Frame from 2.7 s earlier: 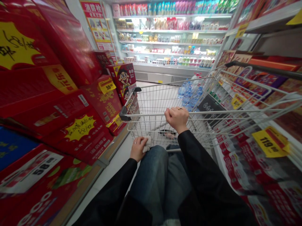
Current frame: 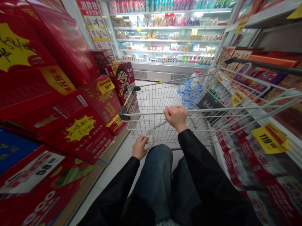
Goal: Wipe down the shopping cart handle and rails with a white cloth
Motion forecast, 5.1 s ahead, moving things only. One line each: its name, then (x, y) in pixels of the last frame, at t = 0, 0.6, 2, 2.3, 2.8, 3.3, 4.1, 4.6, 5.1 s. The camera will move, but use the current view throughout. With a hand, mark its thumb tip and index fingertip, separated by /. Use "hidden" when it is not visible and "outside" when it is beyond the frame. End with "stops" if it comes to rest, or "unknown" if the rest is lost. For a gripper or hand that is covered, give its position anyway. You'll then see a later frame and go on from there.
white cloth: (149, 143) (154, 144) (151, 137) (149, 142) (145, 140) (140, 143) (130, 133) (135, 139) (134, 140)
left hand: (150, 145)/(149, 140) (157, 147)/(155, 140) (150, 141)/(150, 134) (148, 143)/(150, 137) (144, 142)/(145, 136) (140, 142)/(140, 138) (130, 133)/(128, 128) (133, 141)/(134, 136) (135, 139)/(132, 136)

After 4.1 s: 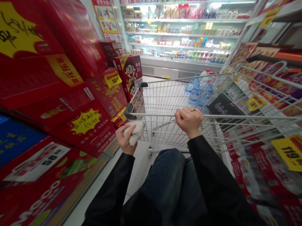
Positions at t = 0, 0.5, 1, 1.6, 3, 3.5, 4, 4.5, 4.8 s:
white cloth: (136, 131) (140, 137) (139, 138) (141, 138) (150, 143) (154, 144) (154, 141) (158, 138) (156, 143)
left hand: (136, 131)/(134, 125) (138, 139)/(140, 134) (140, 137)/(137, 133) (143, 137)/(138, 133) (152, 143)/(147, 138) (154, 145)/(154, 140) (155, 141)/(154, 135) (157, 138)/(156, 132) (155, 141)/(154, 136)

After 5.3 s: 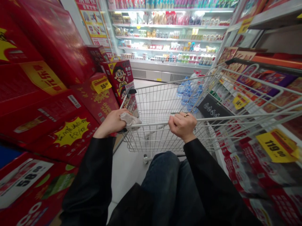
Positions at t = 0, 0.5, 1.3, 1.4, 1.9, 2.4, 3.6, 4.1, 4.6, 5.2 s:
white cloth: (129, 119) (155, 126) (191, 144) (193, 141) (184, 139) (138, 127) (168, 130) (190, 142) (185, 147) (193, 144)
wire shopping cart: (189, 117) (188, 113) (171, 112) (171, 112) (177, 114) (181, 116) (180, 112) (183, 111) stops
left hand: (126, 120)/(130, 118) (149, 129)/(153, 126) (185, 152)/(185, 132) (185, 147)/(186, 130) (179, 140)/(175, 127) (147, 136)/(136, 124) (169, 133)/(161, 123) (187, 141)/(188, 130) (185, 145)/(185, 135) (187, 154)/(189, 144)
right hand: (171, 117)/(175, 126) (194, 113)/(194, 115) (191, 135)/(187, 133) (195, 133)/(191, 136) (206, 129)/(210, 141) (213, 131)/(216, 143) (210, 130)/(215, 140) (215, 127)/(218, 137) (215, 128)/(217, 130) (185, 144)/(196, 137)

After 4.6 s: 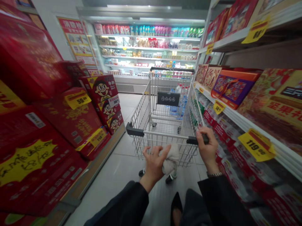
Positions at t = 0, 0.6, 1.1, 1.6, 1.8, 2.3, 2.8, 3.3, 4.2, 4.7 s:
white cloth: (171, 160) (178, 155) (183, 152) (174, 150) (184, 147) (187, 147) (181, 148) (181, 148) (171, 151) (171, 151)
wire shopping cart: (167, 121) (166, 121) (167, 120) (171, 119) (171, 120) (175, 120) stops
left hand: (171, 158)/(170, 146) (173, 168)/(173, 156) (126, 138)/(129, 135) (139, 137)/(144, 138) (141, 137)/(146, 139) (149, 141)/(152, 139) (151, 142)/(154, 141) stops
right hand: (198, 134)/(200, 136) (170, 157)/(182, 147) (180, 154)/(188, 149) (178, 153)/(179, 147) (183, 150)/(186, 144) (186, 149)/(190, 143) (182, 151)/(184, 144) (182, 151)/(184, 143) (174, 153)/(171, 145) (174, 154)/(171, 145)

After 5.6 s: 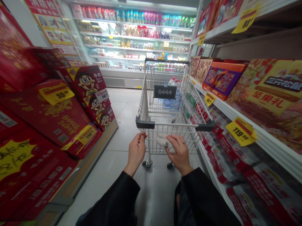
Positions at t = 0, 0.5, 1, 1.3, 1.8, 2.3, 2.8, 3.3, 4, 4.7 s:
white cloth: (165, 143) (164, 144) (165, 145) (167, 143) (166, 144) (168, 143) (171, 141) (172, 142) (170, 144) (169, 144)
right hand: (168, 146)/(166, 137) (168, 147)/(165, 139) (169, 147)/(165, 139) (170, 146)/(167, 138) (170, 147)/(168, 139) (171, 146)/(169, 138) (174, 145)/(172, 137) stops

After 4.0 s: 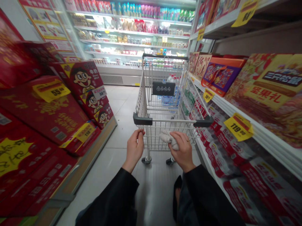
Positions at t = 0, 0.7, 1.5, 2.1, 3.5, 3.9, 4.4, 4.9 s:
white cloth: (168, 139) (167, 140) (171, 139) (174, 138) (178, 136) (179, 137) (176, 138) (176, 138)
right hand: (171, 142)/(170, 134) (172, 142)/(170, 135) (174, 142)/(173, 134) (177, 141)/(176, 133) (179, 140)/(180, 132) (179, 141)/(181, 132) (179, 141)/(179, 133) (178, 142)/(178, 134)

